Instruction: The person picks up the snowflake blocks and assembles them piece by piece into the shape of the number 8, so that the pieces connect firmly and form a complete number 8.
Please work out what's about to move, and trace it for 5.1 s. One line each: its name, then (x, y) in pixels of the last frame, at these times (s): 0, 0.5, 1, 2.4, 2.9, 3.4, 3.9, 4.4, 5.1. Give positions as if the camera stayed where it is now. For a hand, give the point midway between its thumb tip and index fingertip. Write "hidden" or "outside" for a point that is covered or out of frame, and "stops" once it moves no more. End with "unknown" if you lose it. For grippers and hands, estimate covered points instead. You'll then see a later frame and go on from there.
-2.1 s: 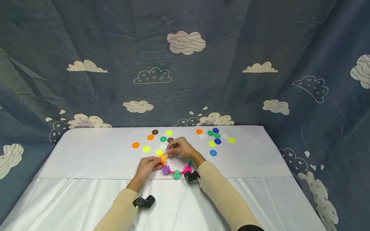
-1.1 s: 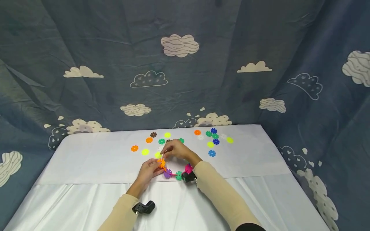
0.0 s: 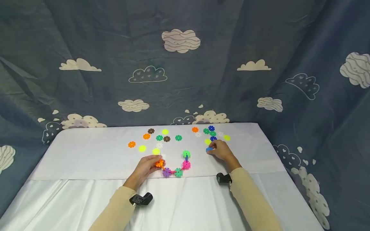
light blue snowflake block: (209, 150) (174, 146) (163, 152) (160, 154) (159, 156) (161, 156) (161, 157) stops
right hand: (213, 149) (180, 143) (168, 148) (165, 150) (168, 156) (172, 149) (170, 151) stops

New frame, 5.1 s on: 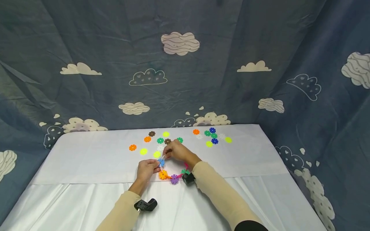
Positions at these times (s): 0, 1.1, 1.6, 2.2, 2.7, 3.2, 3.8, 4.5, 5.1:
light blue snowflake block: (161, 162) (162, 166) (161, 165) (161, 165) (161, 166) (161, 167) stops
yellow snowflake block: (209, 144) (209, 144) (208, 144) (186, 143) (167, 152) (164, 154) (164, 157) stops
dark blue snowflake block: (214, 141) (214, 141) (214, 141) (214, 141) (214, 141) (214, 141) (214, 141) (214, 141) (181, 149)
right hand: (170, 156) (187, 144) (212, 144) (191, 142) (171, 150) (169, 152) (169, 152) (219, 140) (188, 148)

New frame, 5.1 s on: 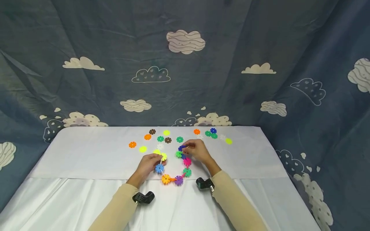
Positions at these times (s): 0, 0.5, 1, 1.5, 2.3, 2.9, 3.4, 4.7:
light blue snowflake block: (160, 169) (160, 169) (160, 171) (159, 172) (157, 175) stops
white snowflake block: (161, 162) (161, 163) (162, 164) (161, 165) (158, 169) stops
yellow snowflake block: (164, 157) (164, 157) (164, 159) (164, 161) (160, 163) stops
dark blue snowflake block: (182, 148) (169, 153) (168, 155) (167, 157) (165, 158) (165, 158) (164, 158) (163, 160)
white snowflake block: (200, 137) (200, 137) (200, 137) (200, 137) (200, 137) (190, 143) (169, 154) (167, 157)
right hand: (189, 148) (175, 153) (174, 154) (173, 155) (205, 137) (194, 141) (175, 150) (170, 152)

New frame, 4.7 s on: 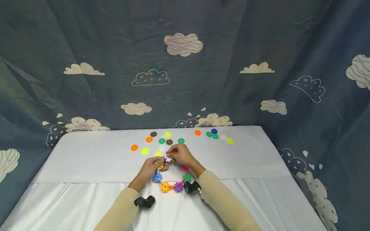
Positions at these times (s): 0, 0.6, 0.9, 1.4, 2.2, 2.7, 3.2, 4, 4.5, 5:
green snowflake block: (209, 134) (209, 134) (208, 136) (208, 139) (173, 158) (173, 158) (171, 159) stops
right hand: (172, 153) (211, 135) (213, 136) (213, 139) (179, 157) (178, 158) (178, 158) (176, 157) (180, 158) (180, 158)

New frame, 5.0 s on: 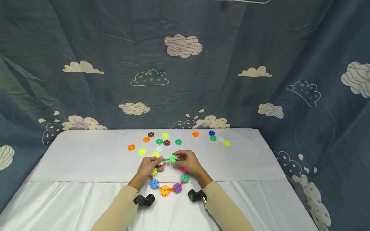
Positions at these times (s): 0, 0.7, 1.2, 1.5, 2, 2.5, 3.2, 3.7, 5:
multicolored snowflake block assembly: (170, 176) (169, 176) (168, 176) (167, 176) (162, 178) (161, 170) (160, 170) (155, 169) (149, 168)
light blue snowflake block: (154, 184) (154, 183) (153, 184) (153, 184) (146, 179) (148, 170) (150, 158) (145, 157) (139, 155)
yellow snowflake block: (154, 172) (154, 173) (153, 172) (153, 172) (152, 169) (160, 155) (160, 153) (156, 152) (151, 151)
dark blue snowflake block: hidden hidden hidden hidden hidden (165, 154) (166, 154) (162, 154) (157, 154)
white snowflake block: (161, 163) (161, 163) (160, 163) (159, 163) (161, 163) (170, 155) (172, 156) (167, 156) (162, 157)
green snowflake block: (166, 159) (165, 161) (165, 160) (164, 160) (165, 161) (174, 160) (174, 161) (169, 161) hidden
left hand: (169, 158) (169, 158) (167, 157) (168, 157) (171, 159) (170, 149) (175, 159) (171, 156) (165, 156)
right hand: (178, 159) (176, 159) (175, 158) (174, 159) (177, 161) (181, 163) (181, 166) (176, 166) (183, 142)

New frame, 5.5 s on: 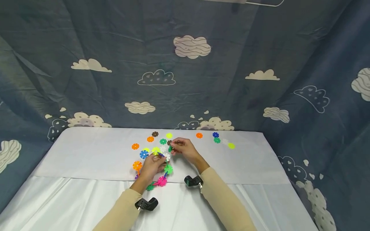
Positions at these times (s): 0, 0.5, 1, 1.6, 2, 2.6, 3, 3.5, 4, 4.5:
green snowflake block: (171, 149) (167, 151) (167, 153) (167, 157) (165, 154) (165, 153) (166, 153) stops
yellow snowflake block: (231, 146) (231, 146) (231, 146) (231, 146) (231, 146) (232, 145) (220, 145) (172, 147) stops
right hand: (177, 145) (172, 146) (171, 148) (171, 152) (198, 141) (236, 145) (223, 142) (178, 143) (175, 143) (174, 143)

